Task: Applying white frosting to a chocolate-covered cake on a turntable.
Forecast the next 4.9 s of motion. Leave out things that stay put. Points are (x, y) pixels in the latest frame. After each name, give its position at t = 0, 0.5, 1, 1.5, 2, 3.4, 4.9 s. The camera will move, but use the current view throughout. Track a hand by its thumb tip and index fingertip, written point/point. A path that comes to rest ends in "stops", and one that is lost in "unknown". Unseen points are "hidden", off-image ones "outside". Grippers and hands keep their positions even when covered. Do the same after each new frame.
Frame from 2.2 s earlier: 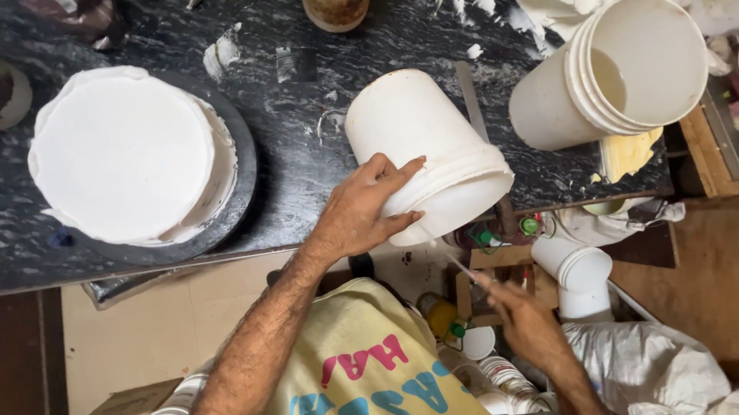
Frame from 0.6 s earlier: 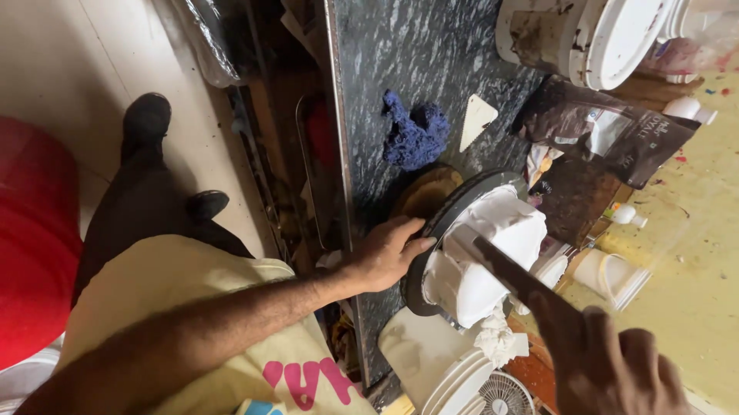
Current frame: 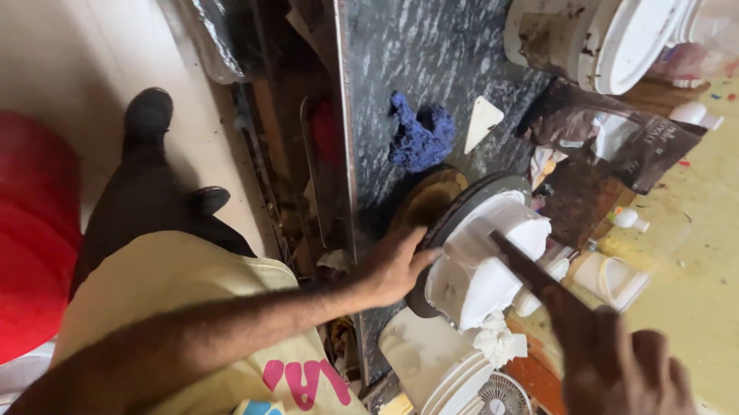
blue-handled palette knife: (533, 277) (526, 282) (531, 271) (513, 311) (535, 278) (545, 263) (526, 274)
left hand: (435, 246)/(428, 232) (430, 254)/(420, 243) (436, 237)/(424, 233) (460, 208)/(447, 206) (406, 302)/(402, 264) (405, 302)/(415, 245) (435, 230)/(428, 219)
right hand: (577, 315)/(550, 274) (575, 339)/(545, 290) (588, 336)/(548, 285) (531, 361)/(530, 323) (574, 335)/(555, 291) (592, 321)/(573, 279) (591, 348)/(553, 297)

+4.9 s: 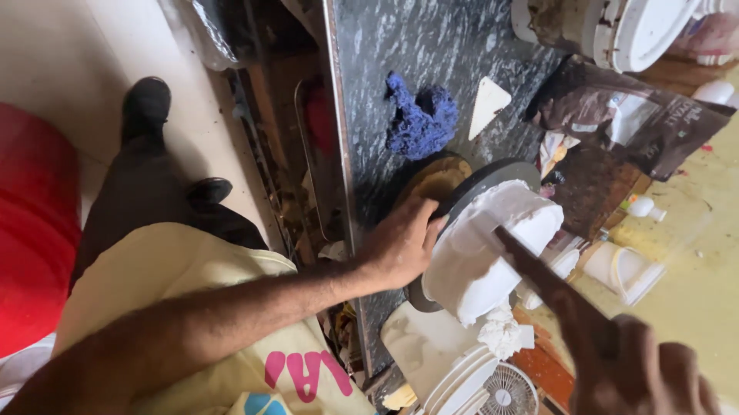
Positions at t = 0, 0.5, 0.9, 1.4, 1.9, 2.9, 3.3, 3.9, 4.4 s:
blue-handled palette knife: (538, 272) (510, 337) (447, 402) outside outside outside outside (481, 383) (489, 367)
white frosted cake: (494, 250) (505, 252) (500, 253) (466, 242) (466, 242) (489, 286) (484, 274) (478, 269) (483, 278)
dark round cake turntable: (465, 229) (480, 237) (486, 243) (454, 247) (454, 247) (461, 262) (455, 256) (450, 250) (454, 258)
left hand: (442, 224)/(435, 212) (465, 202)/(459, 192) (456, 206)/(451, 193) (419, 228)/(419, 214) (411, 228)/(414, 212) (380, 325)/(396, 284) (372, 320)/(390, 289) (403, 275)/(421, 224) (395, 309)/(413, 259)
right hand: (606, 351)/(566, 297) (573, 391)/(537, 345) unknown

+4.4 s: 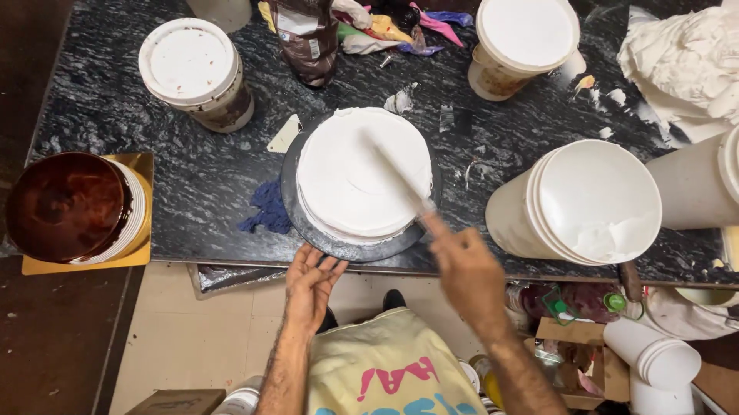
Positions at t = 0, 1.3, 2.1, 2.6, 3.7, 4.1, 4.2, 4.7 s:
blue-handled palette knife: (416, 201) (432, 211) (437, 215) (445, 205) (432, 203) (453, 199) (439, 210) (444, 209)
right hand: (433, 250)/(426, 220) (450, 261)/(436, 228) (454, 258)/(446, 227) (459, 250)/(451, 220) (452, 251)/(446, 220) (460, 247)/(455, 217) (455, 256)/(449, 225) (461, 257)/(456, 225)

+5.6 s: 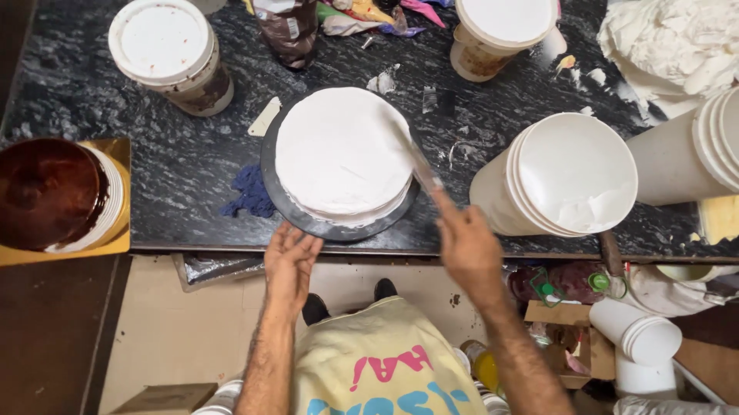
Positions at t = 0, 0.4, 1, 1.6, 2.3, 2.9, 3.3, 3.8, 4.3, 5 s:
white frosting bucket: (555, 176) (555, 176) (555, 176) (555, 176) (555, 176) (555, 176) (555, 176) (555, 176) (576, 211) (563, 221)
blue-handled palette knife: (426, 175) (382, 192) (429, 174) (397, 197) (397, 197) (392, 204) (356, 240) (576, 235) (652, 301) (592, 248)
left hand: (311, 250)/(296, 222) (325, 257)/(316, 228) (296, 232)/(284, 204) (357, 268)/(339, 238) (332, 252)/(312, 230) (330, 252)/(305, 228) (342, 264)/(334, 235) (454, 240)/(448, 224) (624, 218)/(596, 178) (582, 218)/(547, 207)
right hand: (434, 226)/(431, 195) (410, 237)/(401, 206) (436, 223)/(431, 194) (422, 246)/(413, 214) (420, 247)/(412, 215) (416, 253)/(408, 221) (393, 283)/(381, 246) (576, 291)/(588, 255) (685, 401)/(689, 340) (614, 293)/(613, 260)

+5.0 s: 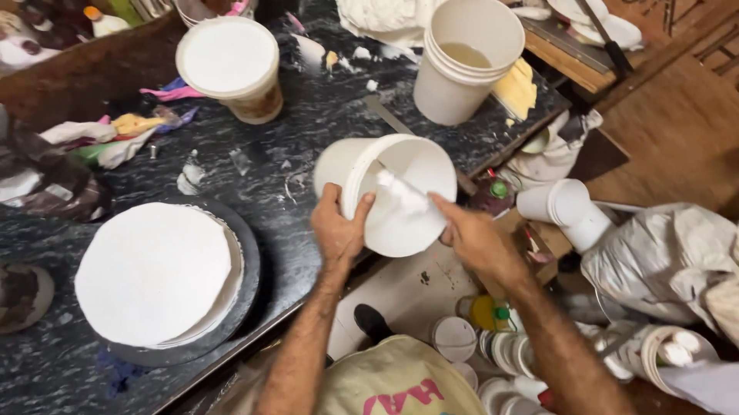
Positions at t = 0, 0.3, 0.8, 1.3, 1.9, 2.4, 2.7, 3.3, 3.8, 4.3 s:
white frosting bucket: (387, 193) (392, 137) (375, 122) stops
blue-handled palette knife: (423, 197) (402, 146) stops
white frosted cake: (157, 276) (157, 276) (157, 276) (157, 276) (157, 276) (157, 276) (157, 276) (157, 276) (157, 286) (156, 290)
blue cloth: (118, 371) (118, 371) (118, 371) (118, 371) (91, 377) (226, 414) (213, 400) (92, 373) stops
black rectangular scraper: (248, 159) (248, 159) (248, 159) (248, 159) (332, 228) (253, 406) (231, 406) (280, 271) (234, 275) (235, 274)
left hand: (374, 194)/(348, 201) (349, 141)/(345, 162) (333, 173)/(328, 177) outside (123, 358)/(97, 350) (229, 398)/(224, 400) (185, 394)/(202, 399) outside/(127, 369) (180, 402)/(168, 375) (239, 402)/(227, 361)
right hand: (440, 230)/(426, 203) (418, 206)/(397, 176) (341, 223)/(335, 208) (255, 182)/(243, 148) (330, 235)/(327, 222) (252, 414)/(255, 400) (241, 406)/(254, 395) (294, 276)/(285, 263) (268, 283)/(235, 284) (261, 280)/(237, 280)

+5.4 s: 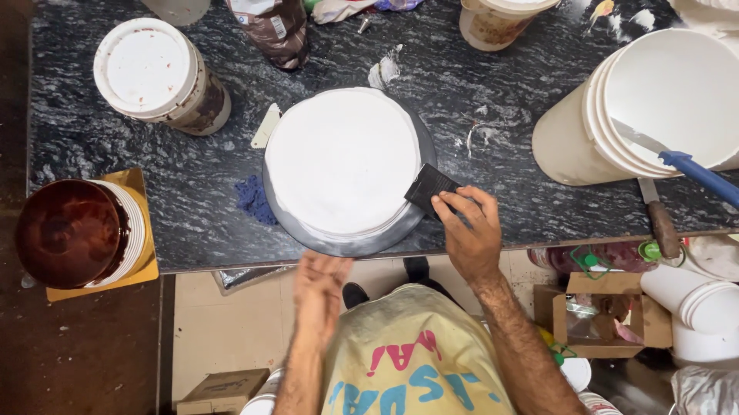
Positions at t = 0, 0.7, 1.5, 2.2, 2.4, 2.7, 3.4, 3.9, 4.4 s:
black rectangular scraper: (433, 191) (436, 191) (431, 191) (433, 191) (430, 192) (426, 188) (423, 194) (423, 195) (415, 204)
left hand: (336, 287)/(319, 242) (343, 290)/(327, 246) (332, 293)/(323, 250) (318, 280)/(301, 235) (348, 304)/(351, 260) (314, 277)/(296, 236) (354, 308)/(355, 259) (352, 299)/(351, 252) (332, 288)/(321, 244)
right hand: (446, 210)/(433, 199) (448, 211)/(437, 199) (445, 215)/(432, 200) (444, 213)/(435, 200) (441, 214)/(435, 199) (439, 213)/(433, 199) (442, 220)/(434, 205) (442, 220)/(436, 205) (436, 224)/(431, 211)

